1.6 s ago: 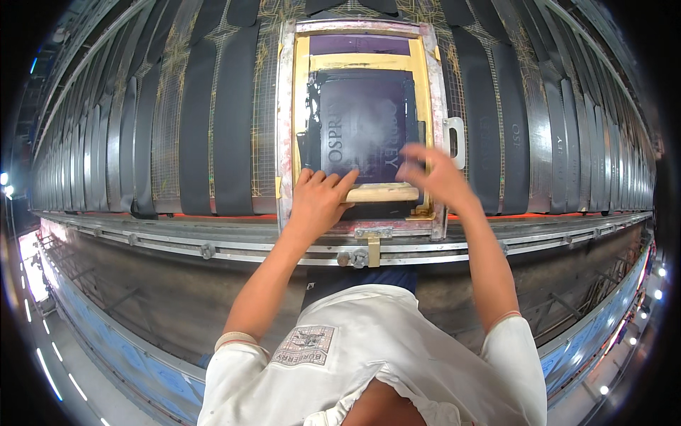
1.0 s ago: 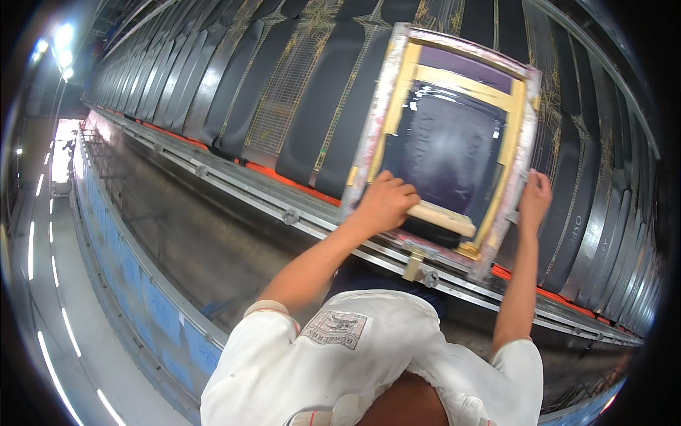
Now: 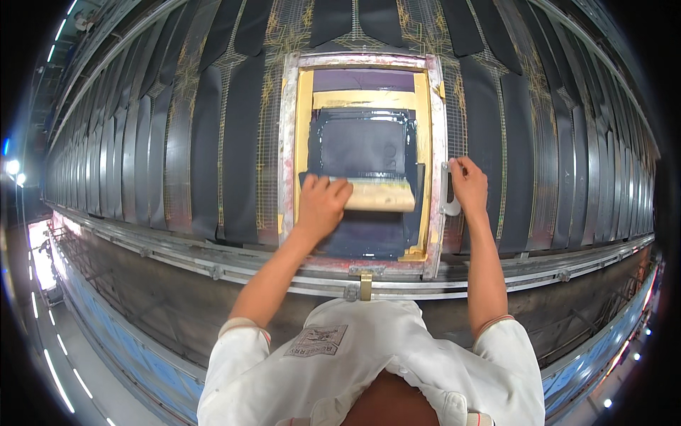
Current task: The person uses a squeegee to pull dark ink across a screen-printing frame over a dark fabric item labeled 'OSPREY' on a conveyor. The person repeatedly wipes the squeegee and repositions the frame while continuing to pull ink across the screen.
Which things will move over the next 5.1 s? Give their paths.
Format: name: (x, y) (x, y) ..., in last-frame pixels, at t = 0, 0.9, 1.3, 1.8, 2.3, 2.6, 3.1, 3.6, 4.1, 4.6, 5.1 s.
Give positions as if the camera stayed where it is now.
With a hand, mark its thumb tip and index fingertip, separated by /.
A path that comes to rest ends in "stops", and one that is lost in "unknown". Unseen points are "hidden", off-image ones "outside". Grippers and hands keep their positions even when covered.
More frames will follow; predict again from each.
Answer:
screen-printing frame with white handle: (363, 162) (362, 164) (362, 164) (362, 164) (362, 164) (362, 164) (362, 164) (362, 164) (362, 164) (362, 164) (378, 150)
wooden squeegee: (367, 195) (360, 102) (363, 238) (366, 114) (366, 115) (360, 228) (372, 248) (376, 244) (366, 237) (379, 254) (366, 262)
left hand: (337, 202)/(350, 185) (347, 116)/(346, 99) (341, 237)/(345, 230) (348, 127)/(347, 113) (349, 129)/(348, 113) (343, 232)/(341, 223) (189, 202)/(175, 200) (194, 213)/(179, 219) (192, 213)/(175, 218) (360, 257)/(361, 249) (339, 260)/(341, 259)
right hand: (452, 162)/(456, 163) (385, 118)/(392, 106) (386, 238)/(385, 229) (389, 130)/(393, 117) (389, 131)/(390, 118) (385, 228)/(383, 220) (388, 254)/(388, 246) (399, 252)/(391, 238) (386, 247)/(384, 233) (443, 209)/(451, 190) (480, 153)/(485, 159)

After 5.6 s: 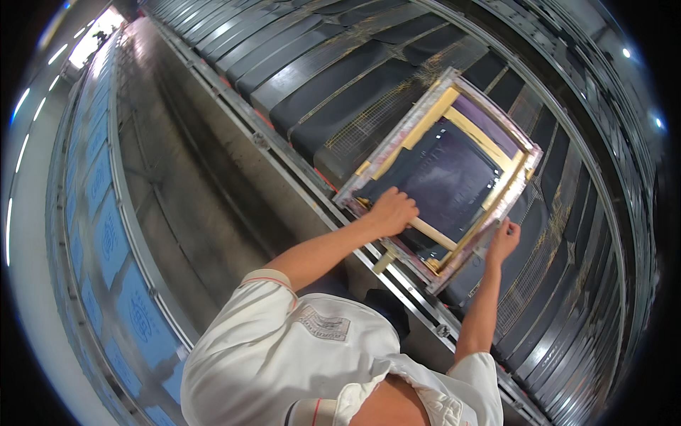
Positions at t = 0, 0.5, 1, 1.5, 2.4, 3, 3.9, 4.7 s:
screen-printing frame with white handle: (445, 179) (430, 176) (430, 175) (430, 173) (430, 173) (430, 173) (433, 187) (428, 176)
wooden squeegee: (422, 227) (405, 228) (424, 202) (475, 139) (425, 199) (472, 130) (426, 213) (419, 219)
left hand: (403, 223)/(406, 217) (377, 219)/(396, 211) (401, 192)/(420, 186) (457, 134)/(462, 130) (412, 189)/(417, 184) (463, 127)/(465, 119) (403, 204)/(412, 198) (398, 211)/(408, 204)
right hand: (505, 218)/(502, 224) (498, 209)/(496, 215) (495, 205)/(494, 212) (493, 155)/(498, 154) (440, 213)/(447, 211) (482, 149)/(486, 144) (504, 219)/(504, 223) (495, 213)/(491, 216)

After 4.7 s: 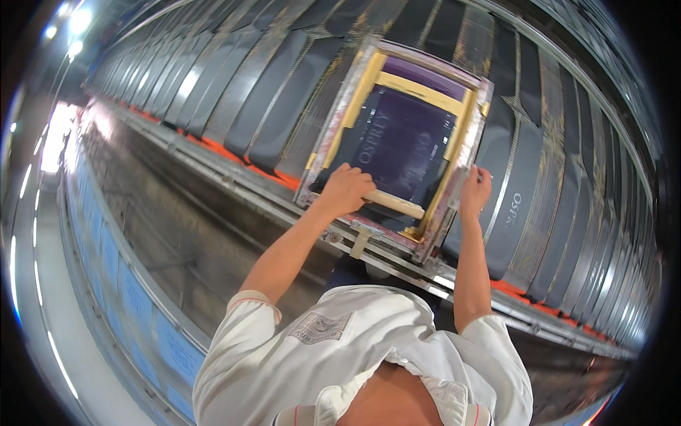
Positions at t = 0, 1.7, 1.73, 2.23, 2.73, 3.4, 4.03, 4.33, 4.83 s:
screen-printing frame with white handle: (399, 147) (401, 143) (401, 143) (401, 143) (401, 143) (408, 152) (409, 138) (406, 146) (400, 137)
wooden squeegee: (385, 200) (406, 146) (396, 165) (421, 103) (421, 103) (388, 193) (391, 193) (384, 216) (405, 135)
left hand: (361, 199)/(370, 190) (387, 151)/(387, 142) (380, 162)/(380, 154) (406, 106)/(405, 97) (407, 108)/(406, 98) (364, 189)/(367, 181) (363, 197)/(372, 188) (358, 214)/(369, 208) (378, 132)/(393, 124)
right hand: (474, 166)/(472, 170) (418, 161)/(425, 156) (413, 172)/(419, 167) (434, 119)/(440, 113) (435, 117)/(440, 115) (481, 163)/(484, 168) (486, 157)/(483, 164) (480, 163)/(482, 166) (467, 135)/(473, 137)

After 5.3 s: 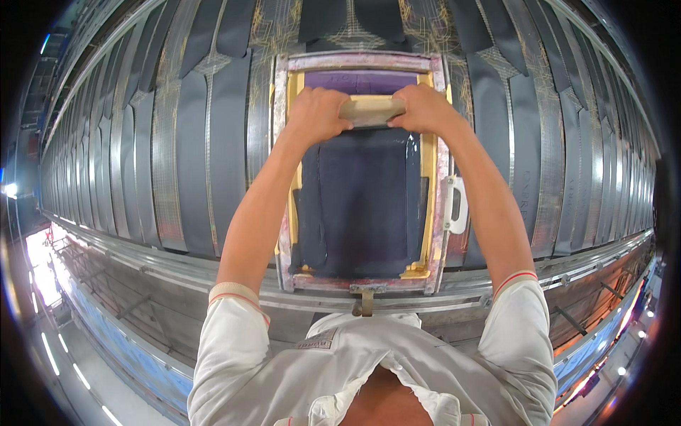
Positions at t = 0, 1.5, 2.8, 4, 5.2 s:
screen-printing frame with white handle: (361, 173) (361, 173) (374, 166) (368, 221) (368, 221)
wooden squeegee: (368, 110) (367, 122) (402, 269) (383, 160) (378, 148)
left hand: (348, 122)/(344, 105) (347, 135)/(341, 120) (369, 277)/(378, 272) (352, 173)/(343, 161) (353, 166)/(343, 146)
right hand: (394, 124)/(396, 110) (391, 135)/(400, 128) (472, 168)/(474, 168) (408, 181)/(414, 155) (406, 166)/(409, 147)

